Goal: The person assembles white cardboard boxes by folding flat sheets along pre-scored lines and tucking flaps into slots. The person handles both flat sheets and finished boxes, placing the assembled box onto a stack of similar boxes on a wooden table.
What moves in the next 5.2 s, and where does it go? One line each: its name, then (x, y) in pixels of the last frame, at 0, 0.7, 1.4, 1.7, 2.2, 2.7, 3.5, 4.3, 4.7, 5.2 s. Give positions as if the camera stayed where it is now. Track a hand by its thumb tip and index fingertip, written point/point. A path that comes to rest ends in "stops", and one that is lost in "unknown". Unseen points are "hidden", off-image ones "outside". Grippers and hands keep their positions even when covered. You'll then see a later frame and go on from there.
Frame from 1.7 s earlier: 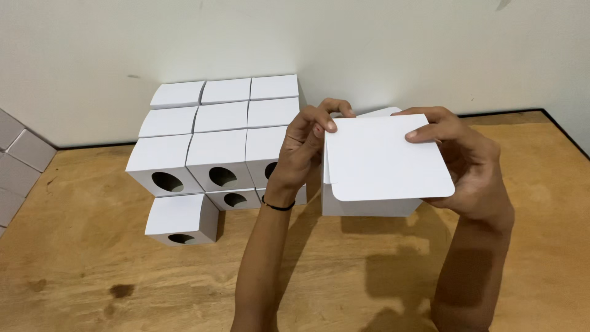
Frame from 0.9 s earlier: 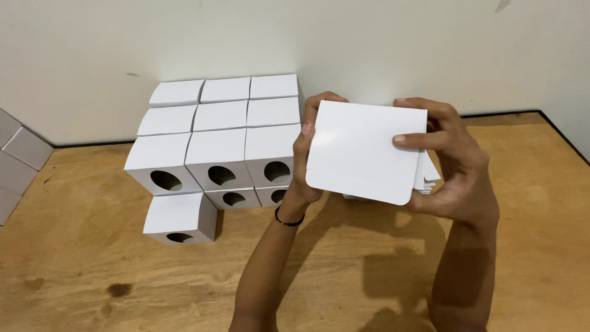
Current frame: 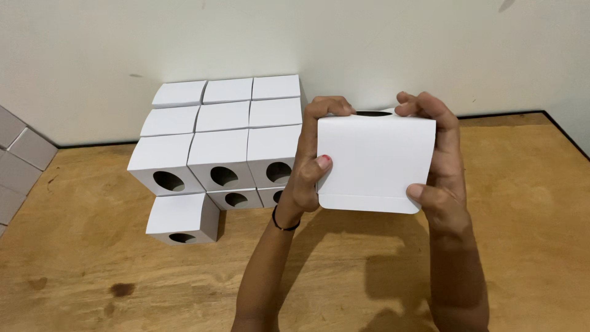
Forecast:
white cardboard box with oval window: (374, 160) (384, 161) (385, 156) (391, 153) (387, 153) (387, 153) (373, 150) (376, 152) (368, 154) (380, 154)
left hand: (327, 157)/(345, 115) (340, 168)/(358, 126) (365, 145)/(364, 129) (383, 154)/(387, 145) (382, 160)/(383, 151) (374, 152)/(378, 157) (346, 138)/(347, 157) (319, 125)/(334, 139) (311, 114)/(327, 128) (336, 122)/(334, 132)
right hand: (415, 187)/(423, 101) (423, 152)/(413, 130) (417, 152)/(418, 139) (397, 153)/(403, 146) (392, 157)/(397, 159) (410, 152)/(412, 162) (429, 141)/(407, 145) (451, 129)/(413, 123) (422, 133)/(411, 121) (436, 136)/(427, 126)

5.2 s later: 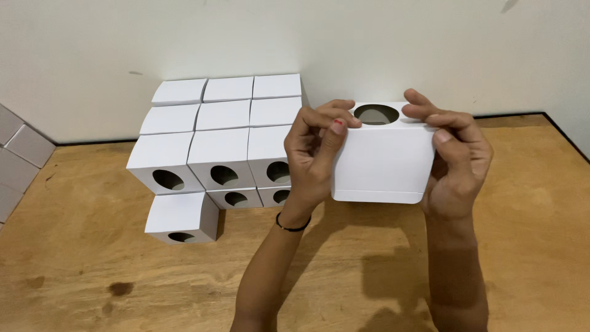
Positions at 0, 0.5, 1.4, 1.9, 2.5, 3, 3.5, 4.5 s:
white cardboard box with oval window: (382, 154) (364, 157) (376, 139) (380, 137) (386, 147) (391, 156) (390, 156) (382, 152)
left hand: (338, 122)/(336, 132) (320, 108)/(323, 119) (358, 164)/(362, 120) (362, 155)/(362, 116) (366, 141)/(371, 136) (376, 149)/(381, 146) (367, 150)/(380, 152) (352, 137)/(368, 144)
right hand: (438, 136)/(430, 127) (375, 192)/(388, 118) (411, 182)/(399, 125) (407, 166)/(411, 141) (393, 153)/(408, 141) (382, 154)/(391, 147) (384, 154)/(390, 157) (432, 137)/(417, 150)

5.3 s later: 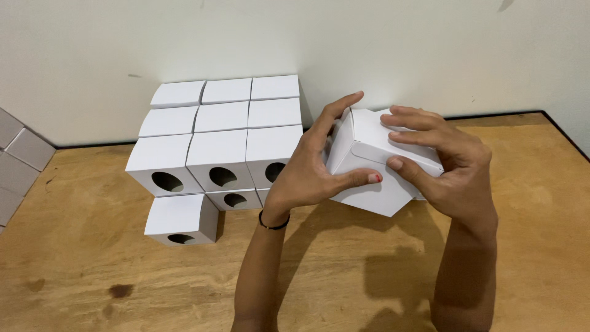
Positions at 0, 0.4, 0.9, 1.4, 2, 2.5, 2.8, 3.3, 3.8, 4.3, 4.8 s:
white cardboard box with oval window: (378, 161) (381, 164) (380, 163) (376, 160) (372, 137) (386, 105) (364, 126) (349, 159) (284, 159) (241, 209) (236, 214)
left hand: (380, 179)/(361, 95) (381, 176)/(365, 100) (379, 175)/(365, 100) (377, 169)/(369, 104) (342, 140)/(330, 90) (383, 148)/(344, 77) (382, 157)/(356, 86) (310, 137)/(319, 126) (249, 149)/(250, 131) (230, 221)/(225, 204) (227, 225)/(224, 212)
right hand: (389, 158)/(393, 139) (392, 157)/(400, 128) (399, 152)/(394, 139) (397, 164)/(385, 150) (404, 160)/(426, 94) (390, 141)/(443, 81) (402, 153)/(405, 113) (395, 136)/(395, 101) (322, 161)/(332, 134) (271, 214)/(271, 199) (265, 224)/(260, 214)

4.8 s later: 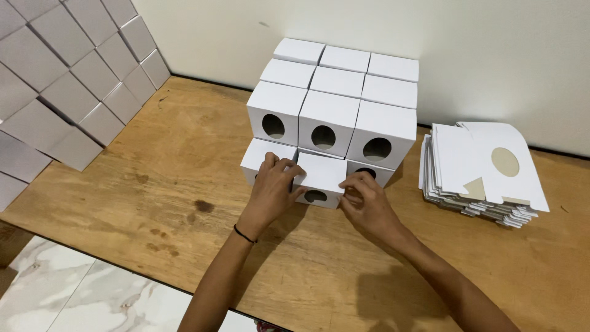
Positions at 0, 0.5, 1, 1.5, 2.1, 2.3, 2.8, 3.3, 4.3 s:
flat white cardboard box blank: (489, 165) (489, 165) (489, 165) (489, 165) (489, 165) (489, 165) (489, 165) (482, 144) (514, 145)
left hand: (302, 189)/(302, 177) (301, 190)/(304, 179) (303, 188)/(303, 179) (305, 185)/(303, 178) (343, 190)/(338, 190) (392, 188)/(389, 189) (496, 153)/(488, 149) (462, 164)/(441, 136) (486, 167)/(470, 133)
right hand: (340, 199)/(338, 187) (336, 198)/(332, 186) (336, 198)/(332, 187) (337, 196)/(333, 185) (355, 201)/(350, 182) (401, 191)/(399, 178) (511, 147)/(517, 144) (494, 156)/(512, 153) (545, 150)/(557, 146)

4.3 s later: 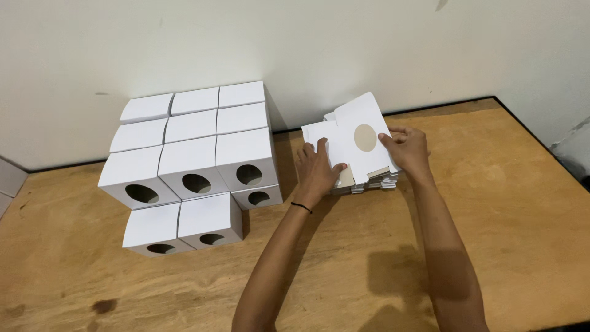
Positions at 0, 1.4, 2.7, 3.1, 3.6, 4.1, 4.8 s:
flat white cardboard box blank: (351, 144) (352, 139) (352, 140) (331, 115) (382, 109) (367, 115) (332, 119)
left hand: (344, 166)/(324, 141) (373, 181)/(347, 148) (336, 157)/(345, 144) (321, 134)/(323, 127) (375, 170)/(381, 139) (324, 128)/(319, 128) (327, 166)/(328, 107)
right hand: (381, 137)/(391, 129) (390, 107)/(367, 123) (357, 159)/(369, 149) (351, 157)/(360, 136) (423, 117)/(417, 99) (409, 123)/(415, 96) (309, 178)/(337, 104)

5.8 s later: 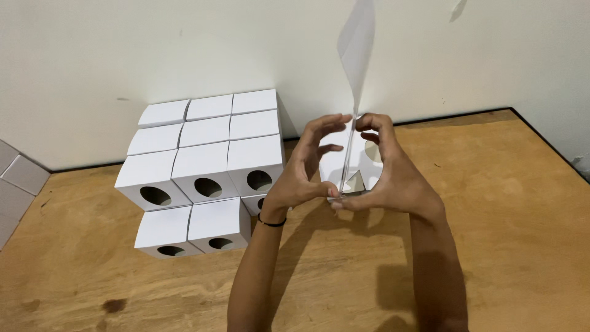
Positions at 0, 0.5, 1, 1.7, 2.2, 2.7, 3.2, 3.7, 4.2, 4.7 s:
flat white cardboard box blank: (350, 138) (355, 167) (348, 141) (357, 128) (348, 132) (351, 135) (353, 138) (356, 147) (368, 128) (368, 98)
left hand: (340, 198)/(339, 114) (347, 212)/(329, 101) (332, 188)/(314, 105) (287, 133)/(304, 151) (272, 126)/(293, 141) (271, 127)/(291, 137) (269, 127)/(288, 146) (278, 125)/(276, 155) (287, 127)/(278, 161) (282, 132)/(272, 162)
right hand: (335, 212)/(357, 125) (352, 247)/(337, 146) (355, 220)/(353, 141) (374, 119)/(395, 112) (377, 122)/(382, 121) (383, 136)/(393, 124) (409, 112)/(396, 125) (427, 110)/(435, 149) (442, 101)/(446, 146) (440, 104)/(441, 147)

